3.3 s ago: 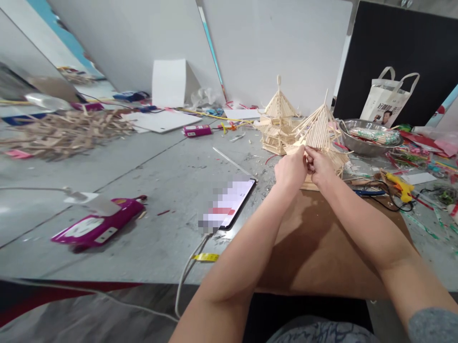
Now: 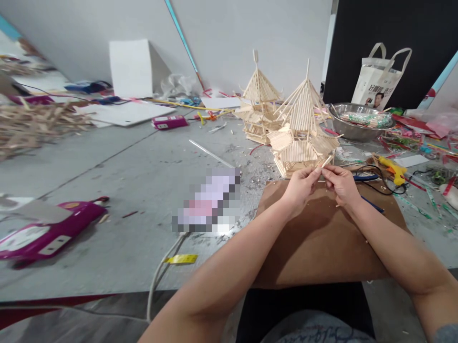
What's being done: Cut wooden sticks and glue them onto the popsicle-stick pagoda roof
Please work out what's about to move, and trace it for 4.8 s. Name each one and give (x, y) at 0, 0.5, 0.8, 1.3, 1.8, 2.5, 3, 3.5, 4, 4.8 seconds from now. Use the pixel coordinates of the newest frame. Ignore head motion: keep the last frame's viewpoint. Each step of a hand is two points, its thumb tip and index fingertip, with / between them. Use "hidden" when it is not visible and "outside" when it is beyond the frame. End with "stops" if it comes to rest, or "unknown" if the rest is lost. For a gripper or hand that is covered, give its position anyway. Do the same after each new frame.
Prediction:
short wooden stick: (326, 163) (326, 164) (325, 162) (322, 161) (331, 166) (348, 192) (328, 160) (331, 162) (336, 169) (336, 167)
blue pipe cutter: (366, 191) (366, 191) (366, 191) (347, 181) (370, 153) (370, 155) (362, 164) (342, 177) (337, 179) (336, 180)
left hand: (324, 166)/(317, 180) (323, 169)/(317, 178) (324, 168)/(318, 176) (320, 166)/(317, 174) (327, 172)/(325, 179) (344, 195)/(337, 201) (325, 166)/(319, 174) (328, 167)/(322, 176) (333, 175)/(326, 181) (323, 178)/(324, 180)
right hand: (322, 171)/(319, 168) (321, 170)/(320, 169) (330, 166)/(326, 166) (354, 191)/(357, 191) (370, 170)/(377, 171) (371, 172)/(349, 168) (356, 184)/(355, 164) (345, 193)/(338, 170) (344, 197)/(336, 175) (340, 197)/(335, 181)

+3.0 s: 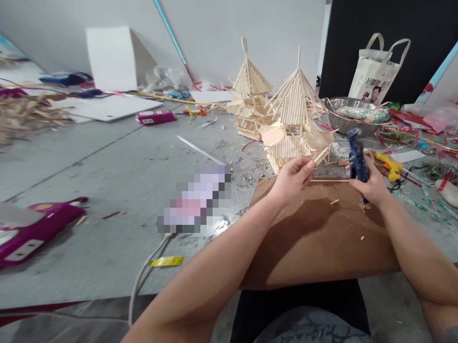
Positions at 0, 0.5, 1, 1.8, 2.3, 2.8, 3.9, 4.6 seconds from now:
short wooden stick: (321, 156) (324, 158) (330, 166) (330, 163) (330, 166) (329, 165) (337, 162) (339, 162)
blue pipe cutter: (357, 160) (336, 173) (332, 176) (330, 177) (329, 177) (329, 178) (342, 177) (346, 187)
left hand: (317, 162)/(312, 170) (321, 164)/(315, 173) (326, 172)/(319, 179) (316, 175)/(318, 177) (326, 171)/(327, 180) (318, 174)/(320, 176) (332, 167)/(328, 177) (331, 175)/(330, 184)
right hand: (351, 181)/(350, 160) (340, 191)/(333, 167) (339, 195)/(331, 172) (335, 195)/(330, 178) (337, 195)/(330, 174) (334, 195)/(330, 179) (346, 194)/(343, 188) (348, 202)/(348, 198)

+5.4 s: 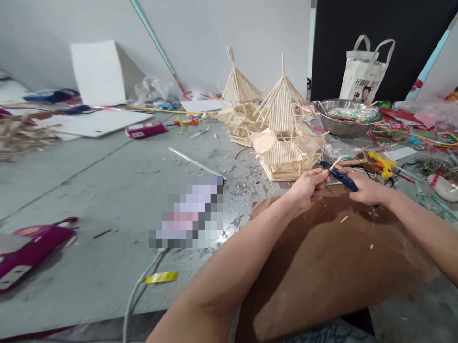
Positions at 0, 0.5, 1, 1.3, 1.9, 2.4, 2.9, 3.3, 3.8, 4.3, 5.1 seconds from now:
short wooden stick: (333, 165) (327, 158) (320, 157) (326, 165) (323, 172) (324, 179) (327, 175) (330, 172) (325, 160) (266, 131) (263, 129)
blue pipe cutter: (341, 176) (334, 171) (339, 175) (331, 175) stops
left hand: (330, 170)/(327, 181) (322, 166)/(320, 175) (317, 164)/(317, 172) (319, 170)/(317, 180) (322, 176)/(319, 186) (326, 183)/(318, 192) (316, 184)/(315, 190) (326, 178)/(329, 177) (322, 166)/(322, 173) (264, 134)/(270, 139) (265, 127)/(273, 133)
right hand: (351, 194)/(332, 171) (345, 189)/(323, 166) (341, 186)/(344, 169) (333, 169)/(328, 156) (325, 175)/(328, 177) (326, 183)/(326, 188) (335, 166)/(332, 166) (333, 171)/(330, 171) (336, 168)/(333, 164) (335, 172)/(334, 175) (332, 176)/(331, 180)

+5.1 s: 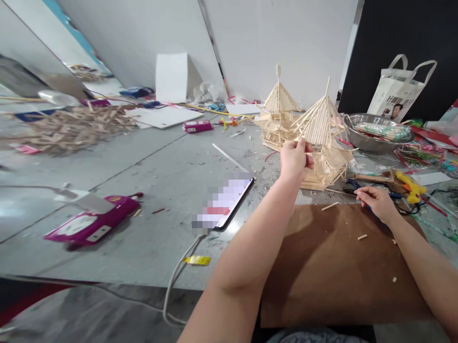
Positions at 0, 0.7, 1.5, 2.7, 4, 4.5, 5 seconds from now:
left hand: (302, 138)/(308, 145) (300, 139)/(306, 144) (301, 136)/(308, 143) (300, 140)/(309, 142) (286, 135)/(296, 133) (291, 136)/(297, 138) (306, 140)/(307, 143)
right hand: (357, 192)/(355, 196) (355, 194)/(353, 198) (354, 196)/(352, 199) (353, 197)/(351, 200) (300, 141)/(300, 130) (302, 142)/(301, 129) (328, 161)/(326, 150)

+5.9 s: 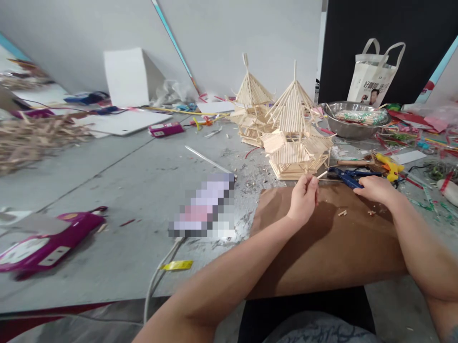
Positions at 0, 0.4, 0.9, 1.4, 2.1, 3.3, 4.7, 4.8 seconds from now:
short wooden stick: (322, 175) (332, 183) (334, 191) (339, 193) (324, 179) (316, 185) hidden hidden
blue pipe cutter: (351, 177) (355, 156) (334, 165) (350, 173) (337, 180) (330, 187) stops
left hand: (321, 178)/(317, 189) (326, 185)/(326, 192) (330, 190)/(326, 199) (333, 192)/(331, 202) (319, 181)/(320, 187) (316, 188)/(318, 193) stops
right hand: (356, 189)/(362, 191) (364, 174)/(369, 176) (345, 192)/(330, 180) (347, 198)/(331, 183) (335, 193)/(334, 174) (339, 201)/(332, 189) stops

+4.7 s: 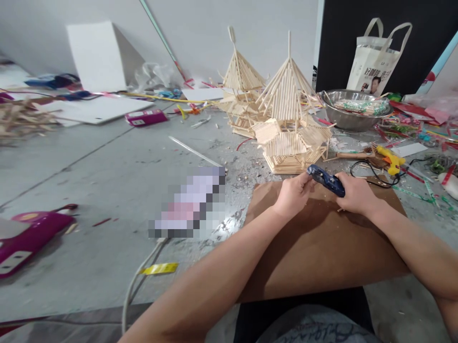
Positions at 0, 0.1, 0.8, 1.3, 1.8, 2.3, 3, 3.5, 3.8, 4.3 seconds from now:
short wooden stick: hidden hidden (313, 178) (317, 178) hidden hidden (320, 181) (324, 183) stops
left hand: (313, 181)/(312, 191) (312, 182)/(312, 190) (307, 182)/(316, 179) (313, 181)/(318, 179) (313, 179)/(310, 189) (310, 179)/(313, 179) (317, 182)/(319, 184) (324, 185)/(316, 202) (322, 186)/(316, 203) (321, 188)/(315, 203)
right hand: (337, 194)/(333, 183) (336, 194)/(334, 183) (335, 195)/(328, 176) (336, 195)/(326, 177) (339, 193)/(330, 178) (334, 192)/(329, 175) (336, 196)/(324, 178) (341, 197)/(326, 180) stops

